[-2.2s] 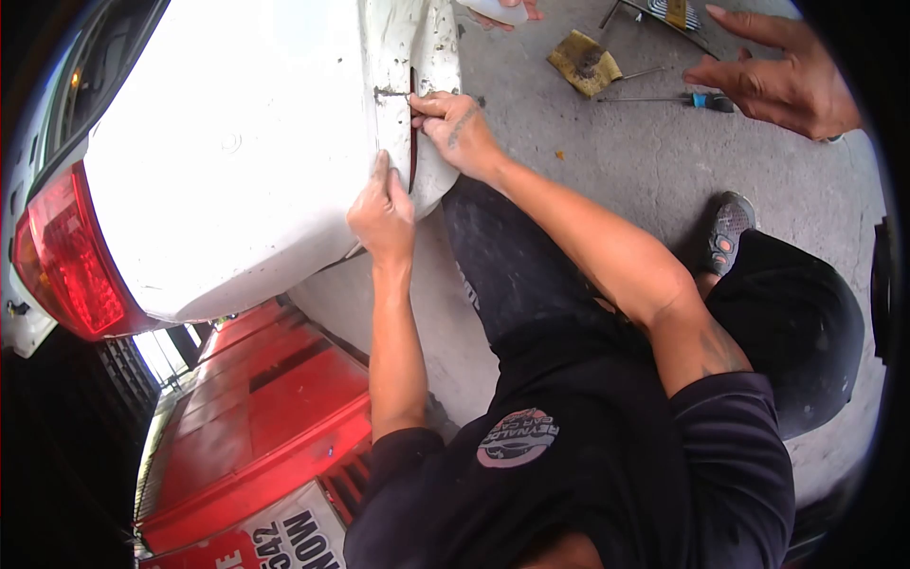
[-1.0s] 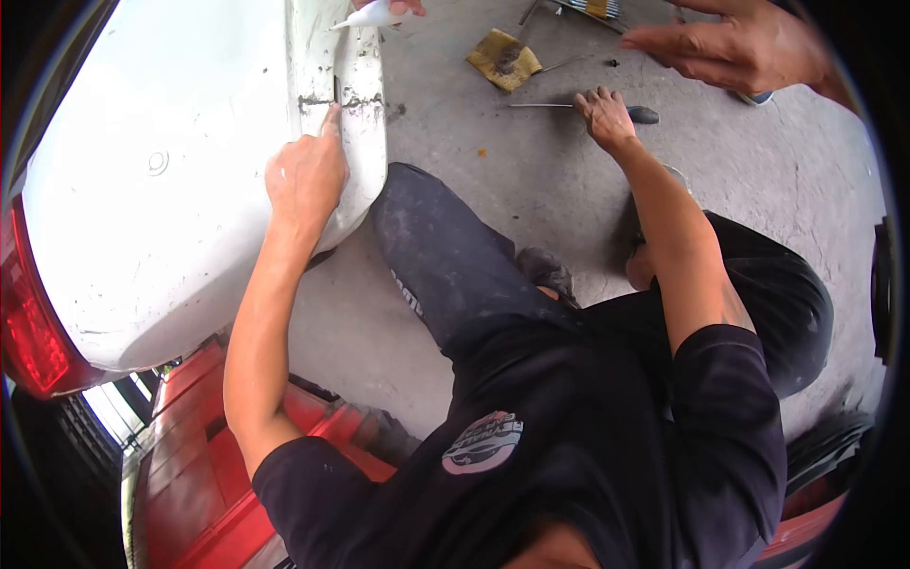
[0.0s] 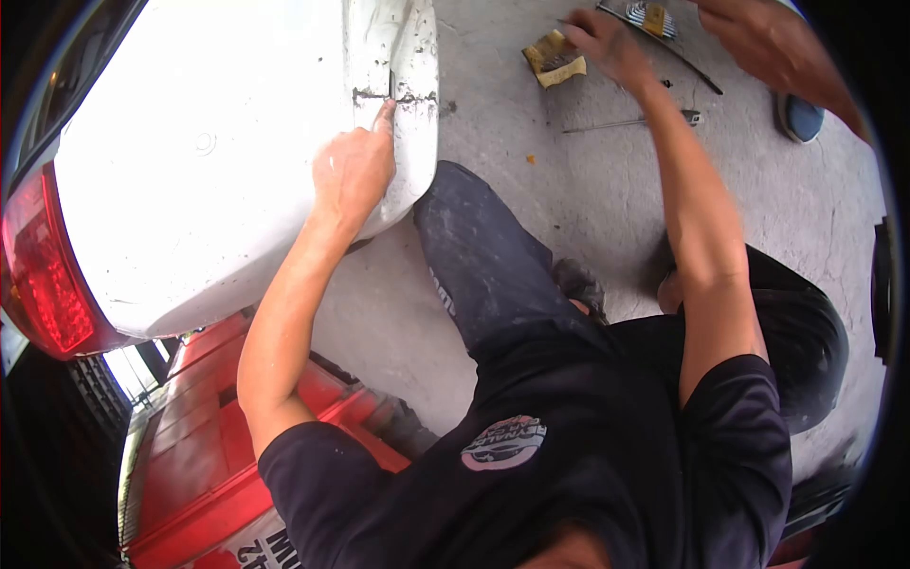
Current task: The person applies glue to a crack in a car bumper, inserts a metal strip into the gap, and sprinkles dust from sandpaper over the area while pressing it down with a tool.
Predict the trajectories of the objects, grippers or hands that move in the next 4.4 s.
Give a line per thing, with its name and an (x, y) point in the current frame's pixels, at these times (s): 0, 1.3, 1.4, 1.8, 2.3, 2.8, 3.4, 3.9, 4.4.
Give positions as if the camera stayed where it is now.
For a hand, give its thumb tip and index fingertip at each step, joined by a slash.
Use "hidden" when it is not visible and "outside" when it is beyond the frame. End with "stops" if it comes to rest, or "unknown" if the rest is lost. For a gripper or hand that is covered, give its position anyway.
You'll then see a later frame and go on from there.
thin flat metal tool: (594, 37) (461, 97) (462, 98) (465, 100) (453, 109) (436, 121) (429, 126) stops
left hand: (370, 134)/(388, 99) (377, 134)/(389, 104) (376, 133)/(389, 103) (368, 147)/(375, 112) (206, 235)/(184, 213) (215, 232)/(200, 209) stops
right hand: (559, 33)/(558, 29) (427, 105)/(411, 101) (426, 105)/(411, 100) (425, 105)/(414, 100) (423, 107)/(412, 103) (418, 110)/(404, 105) (415, 118)/(404, 103) (416, 118)/(407, 107) (413, 111)/(402, 105)

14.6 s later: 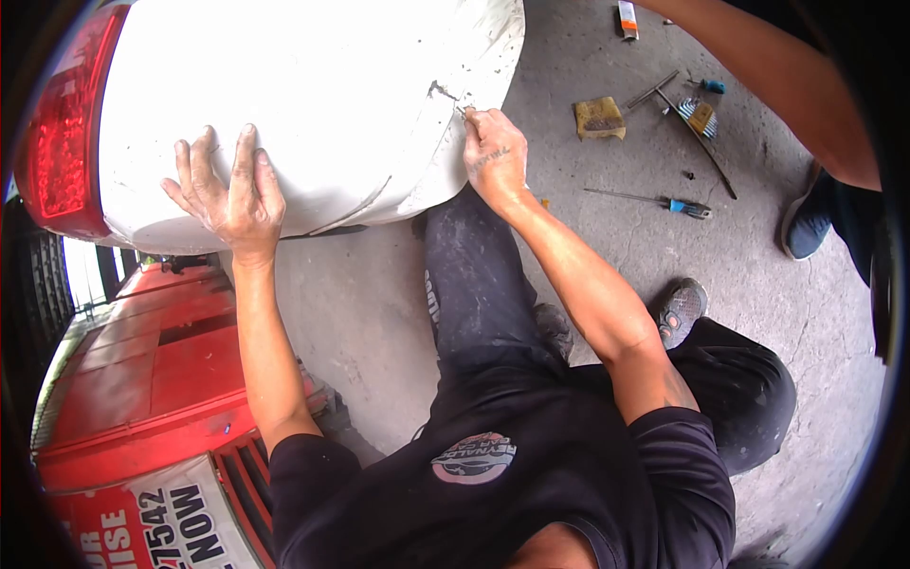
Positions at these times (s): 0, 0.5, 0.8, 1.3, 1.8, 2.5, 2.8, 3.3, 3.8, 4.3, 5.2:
thin flat metal tool: (495, 149) (493, 155) (494, 154) (496, 149) (501, 141) (506, 137) stops

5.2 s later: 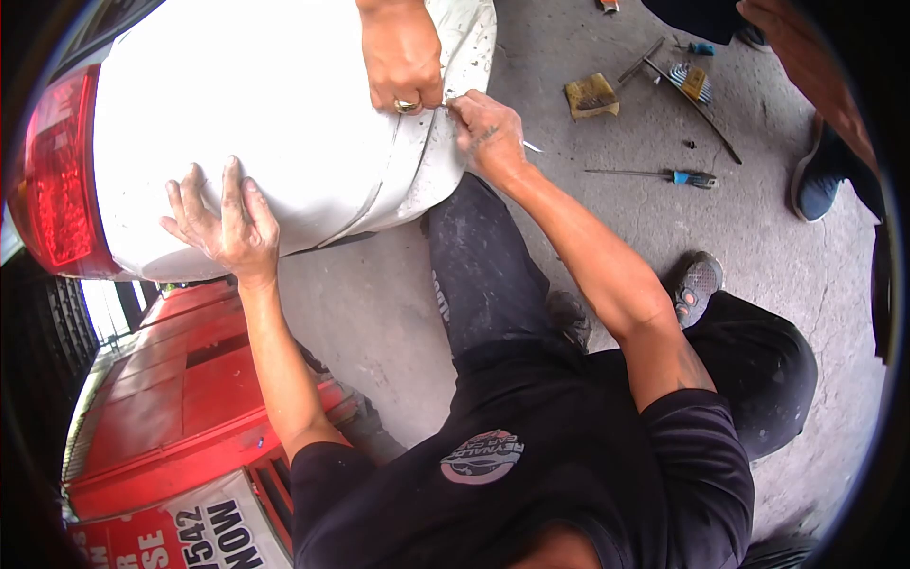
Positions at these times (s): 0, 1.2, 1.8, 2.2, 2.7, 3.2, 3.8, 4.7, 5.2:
left hand: (247, 182)/(240, 157) (251, 179)/(243, 155) (344, 202)/(336, 175) (457, 210)/(453, 197) (449, 206)/(445, 195) (384, 204)/(412, 197) (375, 204)/(411, 191) stops

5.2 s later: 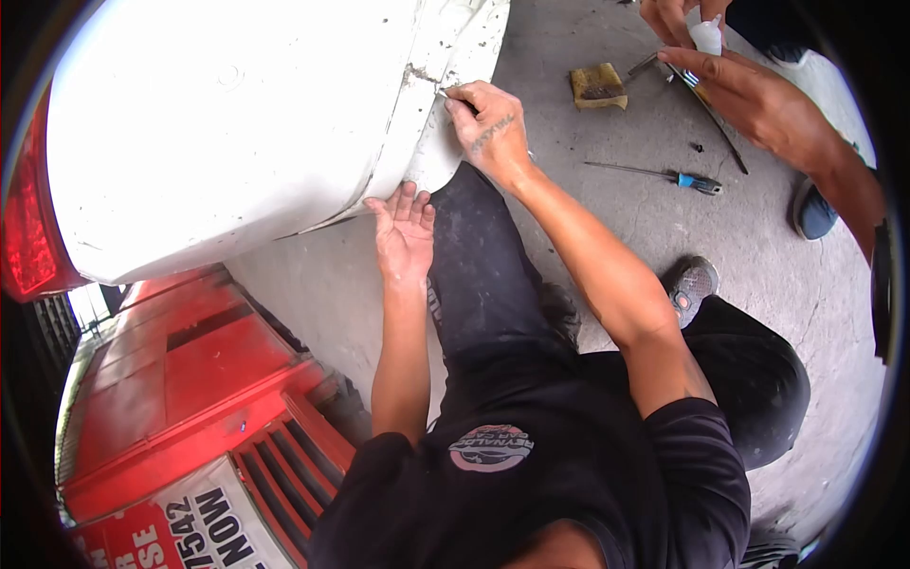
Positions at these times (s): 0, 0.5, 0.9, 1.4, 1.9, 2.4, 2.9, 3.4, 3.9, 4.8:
thin flat metal tool: (485, 124) (485, 112) (476, 109) (523, 141) (479, 122) (478, 98) (470, 82) (473, 78) (470, 77) (461, 77)
left hand: (361, 197)/(402, 181) (360, 198)/(401, 181) (360, 199)/(401, 183) (364, 201)/(404, 183) (360, 202)/(403, 182) (362, 191)/(402, 186) (390, 164)/(412, 196) (389, 162)/(404, 188) (389, 150)/(408, 174) (387, 145)/(408, 174)
right hand: (454, 98)/(450, 91) (464, 92)/(463, 85) (462, 99)/(459, 88) (521, 130)/(520, 116) (491, 148)/(491, 125) (498, 112)/(481, 86) (490, 94)/(467, 77) (488, 85)/(467, 73) (489, 89)/(467, 72) (488, 92)/(461, 73)

